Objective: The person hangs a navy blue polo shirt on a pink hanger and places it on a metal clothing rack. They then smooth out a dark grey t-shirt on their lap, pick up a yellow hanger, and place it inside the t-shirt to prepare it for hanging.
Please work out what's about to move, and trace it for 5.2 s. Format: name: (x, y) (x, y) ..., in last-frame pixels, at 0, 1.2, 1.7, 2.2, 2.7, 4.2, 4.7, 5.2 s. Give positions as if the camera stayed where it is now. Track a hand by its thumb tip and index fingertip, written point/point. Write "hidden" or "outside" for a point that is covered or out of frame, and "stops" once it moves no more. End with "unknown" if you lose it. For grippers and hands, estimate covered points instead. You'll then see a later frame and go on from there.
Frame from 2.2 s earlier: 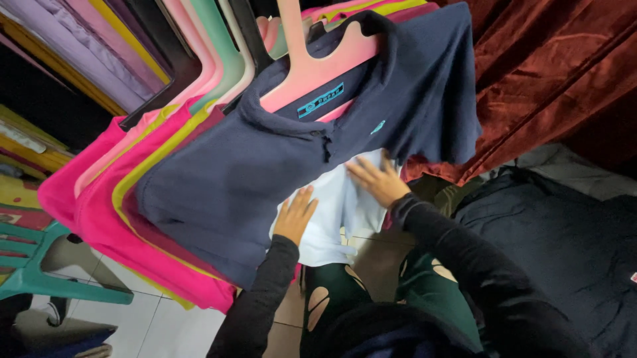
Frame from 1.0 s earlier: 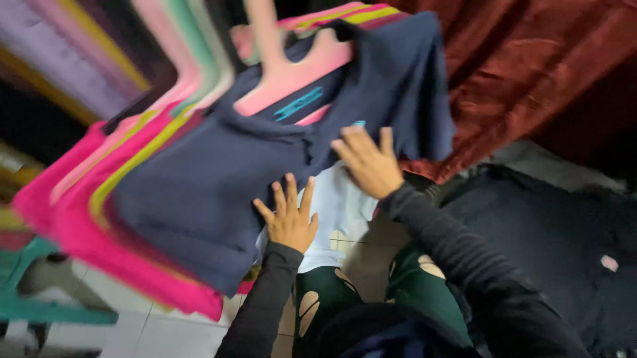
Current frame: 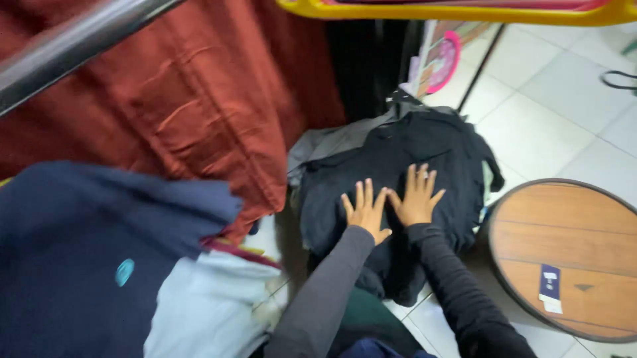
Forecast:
dark grey t-shirt: (393, 194) (387, 196) (388, 218) (381, 222) (380, 219) (380, 201) stops
left hand: (388, 232)/(383, 189) (361, 228)/(357, 223) (353, 227)/(349, 209) (345, 211)/(334, 189) (332, 189)/(324, 181) (360, 226)/(349, 195) (342, 220)/(323, 187) (336, 207)/(313, 178)
right hand: (388, 193)/(412, 168) (390, 204)/(393, 203) (404, 218)/(408, 208) (425, 175)/(425, 154) (444, 165)/(447, 155) (359, 215)/(361, 187) (387, 201)/(407, 172) (380, 186)/(395, 153)

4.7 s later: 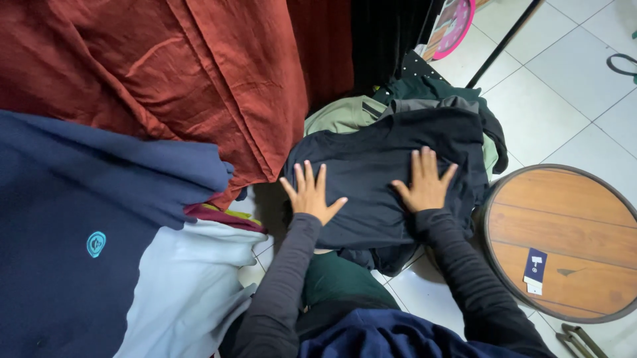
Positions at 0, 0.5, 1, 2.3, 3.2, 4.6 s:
left hand: (344, 201)/(324, 166) (338, 187)/(314, 156) (366, 205)/(353, 171) (354, 227)/(335, 185) (376, 220)/(356, 170) (378, 224)/(351, 175)
right hand: (392, 182)/(414, 151) (385, 166)/(403, 130) (352, 194)/(359, 163) (397, 176)/(418, 149) (374, 180)/(393, 156) (387, 134)/(402, 129)

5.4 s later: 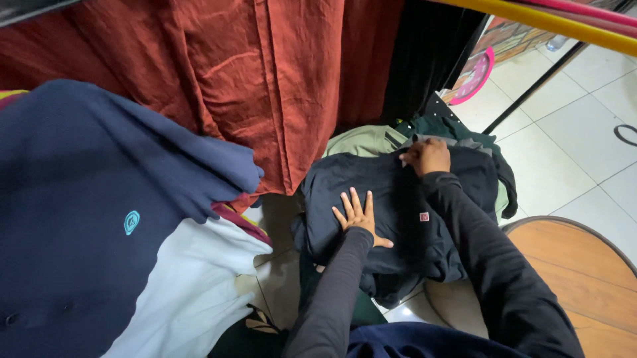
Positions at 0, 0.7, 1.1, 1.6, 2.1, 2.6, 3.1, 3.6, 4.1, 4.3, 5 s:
left hand: (389, 245)/(367, 193) (390, 246)/(369, 194) (391, 245)/(369, 193) (391, 246)/(369, 194) (392, 247)/(370, 194) (355, 190)/(327, 167) (394, 231)/(373, 191) (392, 230)/(370, 190) (389, 232)/(370, 190) (392, 235)/(372, 193) (385, 218)/(361, 189)
right hand: (402, 159)/(412, 153) (408, 165)/(423, 162) (400, 172)/(416, 161) (403, 184)/(405, 172) (421, 195)/(438, 173) (419, 198)/(440, 174) (398, 209)/(422, 189) (397, 206)/(429, 187) (391, 214)/(411, 194) (393, 216)/(416, 194) (451, 171)/(453, 157)

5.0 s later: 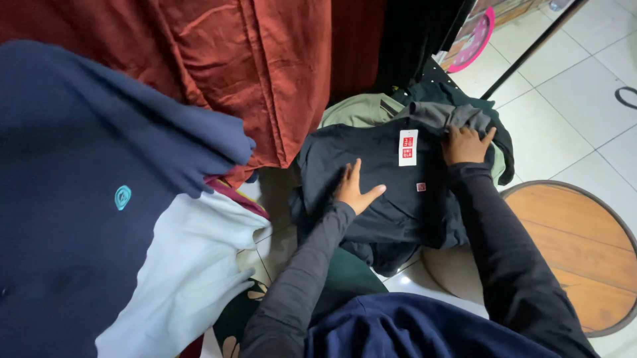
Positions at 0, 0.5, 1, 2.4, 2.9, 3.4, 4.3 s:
dark grey t-shirt: (388, 189) (371, 202) (362, 230) (390, 215) (386, 191) stops
left hand: (383, 188)/(358, 160) (365, 194)/(361, 164) (389, 244)/(416, 215) (291, 160)/(297, 151) (368, 202)/(361, 157) (368, 205)/(354, 153) (371, 198)/(347, 148)
right hand: (449, 140)/(451, 126) (392, 195)/(385, 187) (370, 186)/(361, 165) (489, 174)/(492, 169) (365, 177)/(369, 154) (417, 164)/(440, 141) (392, 167)/(410, 141)

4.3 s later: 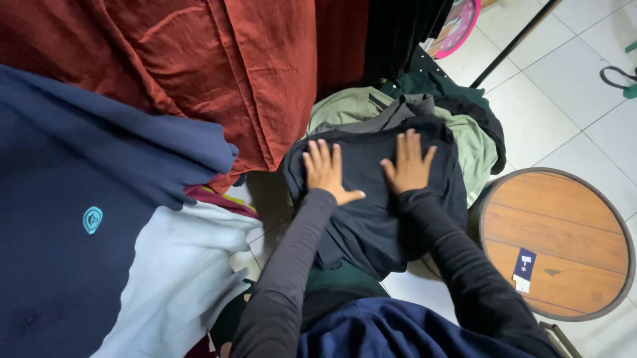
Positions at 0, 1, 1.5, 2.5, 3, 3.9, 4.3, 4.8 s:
left hand: (361, 195)/(335, 145) (359, 220)/(350, 167) (359, 217)/(350, 164) (361, 220)/(350, 164) (361, 220)/(350, 165) (359, 221)/(348, 166) (351, 212)/(349, 167) (361, 221)/(349, 166)
right hand: (382, 161)/(400, 134) (361, 187)/(368, 155) (352, 195)/(362, 163) (361, 185)/(379, 157) (378, 160)/(403, 133) (388, 161)/(414, 133) (341, 208)/(353, 170) (382, 178)/(409, 151)

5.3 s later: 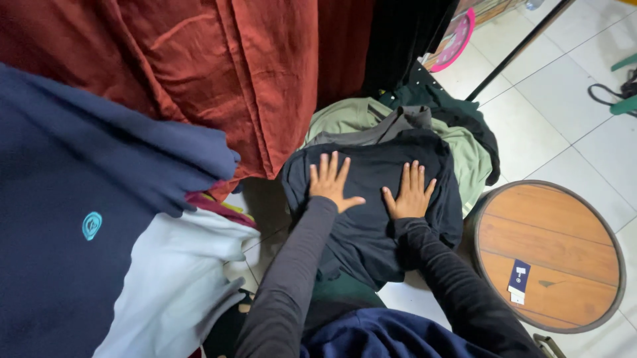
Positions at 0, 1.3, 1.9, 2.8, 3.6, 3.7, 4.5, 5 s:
dark grey t-shirt: (371, 204) (379, 203) (370, 210) (373, 229) stops
left hand: (362, 202)/(347, 159) (338, 177)/(326, 141) (336, 175)/(333, 153) (353, 215)/(351, 185) (356, 220)/(335, 180) (357, 219)/(335, 180) outside outside
right hand: (382, 188)/(405, 163) (384, 189)/(405, 165) (411, 157)/(412, 133) (399, 187)/(409, 168) (381, 183)/(393, 161) (381, 183)/(393, 161) (589, 17)/outside outside

